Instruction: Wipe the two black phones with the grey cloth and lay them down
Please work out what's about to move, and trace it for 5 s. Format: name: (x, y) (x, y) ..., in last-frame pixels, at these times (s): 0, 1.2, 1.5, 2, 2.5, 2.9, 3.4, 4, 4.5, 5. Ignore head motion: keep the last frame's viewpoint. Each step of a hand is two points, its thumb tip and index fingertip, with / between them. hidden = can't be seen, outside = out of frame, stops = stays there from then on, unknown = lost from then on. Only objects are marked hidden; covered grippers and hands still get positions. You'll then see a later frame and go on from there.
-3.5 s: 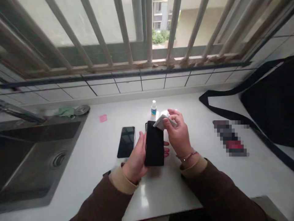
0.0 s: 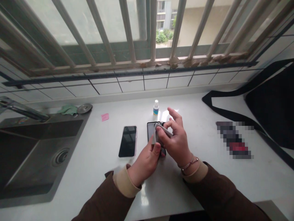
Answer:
black phone with grey back: (158, 146) (158, 146) (148, 138) (147, 138) (157, 155) (135, 136) (132, 135) (134, 138) (137, 137) (151, 150)
grey cloth: (161, 130) (167, 127) (177, 132) (154, 148) (172, 125) (162, 142) (147, 147) (162, 131) (145, 156) (155, 140)
left hand: (159, 143)/(161, 134) (149, 131)/(166, 135) (142, 129)/(153, 131) (144, 129)/(150, 124) (156, 139)/(161, 135) (127, 127)/(137, 119) (132, 127)/(136, 126) (120, 128)/(140, 125) (125, 131)/(144, 133) (158, 147)/(160, 140)
right hand: (159, 128)/(164, 134) (168, 116)/(164, 118) (191, 130)/(176, 128) (152, 146)/(159, 142) (169, 117)/(162, 119) (167, 143)/(168, 143) (147, 150)/(153, 147) (160, 134)/(163, 136) (140, 156)/(149, 154) (152, 137)/(159, 143)

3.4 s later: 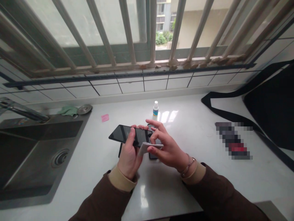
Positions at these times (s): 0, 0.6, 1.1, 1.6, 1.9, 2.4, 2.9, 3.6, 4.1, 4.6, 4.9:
black phone with grey back: (132, 136) (134, 139) (137, 138) (150, 151) (154, 155) (156, 155) (145, 138) (148, 140) (153, 151) (143, 136) (141, 135)
grey cloth: (147, 148) (161, 132) (145, 157) (154, 141) (159, 140) (165, 133) (162, 127) (150, 144) (159, 132) (160, 135) (151, 152)
left hand: (132, 128)/(136, 127) (120, 129)/(140, 126) (125, 132)/(144, 133) (157, 148)/(160, 141) (169, 157)/(165, 140) (165, 156)/(169, 156) (131, 128)/(154, 129) (139, 128)/(157, 131) (149, 134)/(163, 146) (132, 127)/(148, 129) (132, 126)/(145, 126)
right hand: (147, 150)/(153, 148) (159, 134)/(163, 137) (140, 156)/(148, 155) (152, 138)/(159, 144) (161, 133)/(167, 140) (164, 124)/(164, 131) (169, 121)/(167, 128) (146, 140)/(154, 136) (160, 125)/(160, 130) (165, 127)/(161, 133) (151, 152)/(153, 152)

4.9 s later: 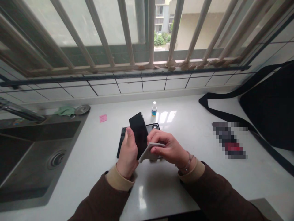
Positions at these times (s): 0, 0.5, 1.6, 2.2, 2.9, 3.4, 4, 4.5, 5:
black phone with grey back: (140, 135) (140, 140) (149, 156) (139, 144) (147, 150) (139, 144) (148, 151) (143, 150) (145, 147)
grey cloth: (150, 152) (147, 156) (150, 139) (155, 135) (151, 134) (153, 136) (148, 141) (161, 127) (151, 139)
left hand: (130, 126)/(143, 127) (135, 129)/(148, 127) (144, 132)/(153, 128) (126, 128)/(145, 127) (137, 129)/(152, 128) (124, 129)/(143, 128) (137, 131)/(152, 130) (136, 128)/(149, 133) (141, 128)/(142, 128)
right hand: (149, 152)/(152, 152) (139, 167)/(143, 161) (146, 137)/(147, 129) (153, 136)/(153, 137) (149, 132)/(150, 128) (150, 139)/(154, 141) (143, 143)/(151, 141) (160, 123)/(159, 128) (147, 138)/(147, 137)

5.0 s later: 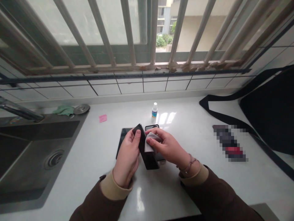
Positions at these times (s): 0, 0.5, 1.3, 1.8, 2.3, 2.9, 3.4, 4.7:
black phone with grey back: (146, 149) (155, 142) (157, 143) (156, 142) (149, 145) (148, 144) (151, 146) (152, 154)
grey cloth: (152, 141) (160, 131) (161, 133) (161, 134) (157, 134) (164, 121) (167, 122) (167, 122)
black-rimmed phone case: (155, 143) (155, 143) (155, 143) (156, 144) (149, 147) (148, 146) (150, 148) (151, 154)
left hand: (142, 129)/(143, 129) (142, 131)/(145, 128) (149, 143)/(152, 136) (151, 144)/(152, 136) (142, 131)/(146, 131) (140, 132)/(149, 131) (146, 133)/(151, 130) (147, 134)/(151, 135)
right hand: (147, 139)/(148, 138) (156, 130)/(161, 133) (158, 131)/(161, 134) (158, 133)/(161, 135) (152, 132)/(156, 137) (167, 118)/(165, 121) (165, 120)/(156, 132) (157, 126)/(159, 139)

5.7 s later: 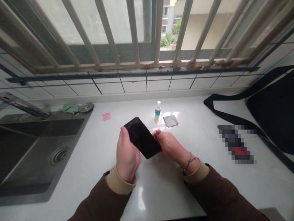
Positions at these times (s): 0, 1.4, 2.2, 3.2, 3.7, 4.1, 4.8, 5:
black phone with grey back: (142, 138) (159, 139) (160, 142) (161, 138) stops
black phone with pale rim: hidden (130, 139) (140, 140) (139, 137) (138, 134) (139, 133) (140, 136) (137, 135)
black-rimmed phone case: (142, 138) (159, 139) (160, 142) (161, 138) stops
left hand: (123, 126)/(134, 123) (142, 132)/(133, 122) (147, 134)/(135, 125) (129, 125)/(135, 124) (125, 122)/(131, 121) (124, 122)/(133, 120) (146, 130)/(135, 123) (142, 128)/(126, 119)
right hand: (156, 131)/(151, 144) (161, 125)/(159, 129) (165, 129)/(168, 126) (142, 151)/(140, 143) (140, 154)/(143, 138) (139, 156)/(143, 146) (141, 156)/(142, 147) (138, 162)/(142, 146)

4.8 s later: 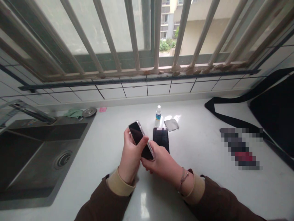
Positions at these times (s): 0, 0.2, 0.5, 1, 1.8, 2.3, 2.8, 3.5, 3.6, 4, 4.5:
black phone with pale rim: (141, 141) (138, 140) (135, 143) (135, 147) stops
grey cloth: (171, 125) (171, 125) (171, 125) (171, 125) hidden hidden (169, 125) (157, 121) stops
small white spray bottle: (158, 115) (158, 115) (158, 115) (158, 115) (147, 115) (139, 116) stops
left hand: (146, 134)/(136, 127) (143, 133)/(127, 124) (142, 138)/(128, 125) (141, 141)/(127, 133) (142, 140)/(128, 132) (141, 140)/(128, 132) (143, 140)/(128, 132) (142, 139)/(128, 133) (140, 138)/(128, 132) (137, 138)/(131, 136) (114, 131)/(114, 138)
right hand: (142, 160)/(143, 152) (139, 167)/(143, 150) (151, 144)/(156, 134) (156, 150)/(154, 140) (143, 112)/(144, 109) (144, 108)/(146, 105) (170, 118)/(169, 120) (152, 133)/(159, 126) (150, 141)/(156, 128) (155, 139)/(160, 129) (180, 130)/(182, 136)

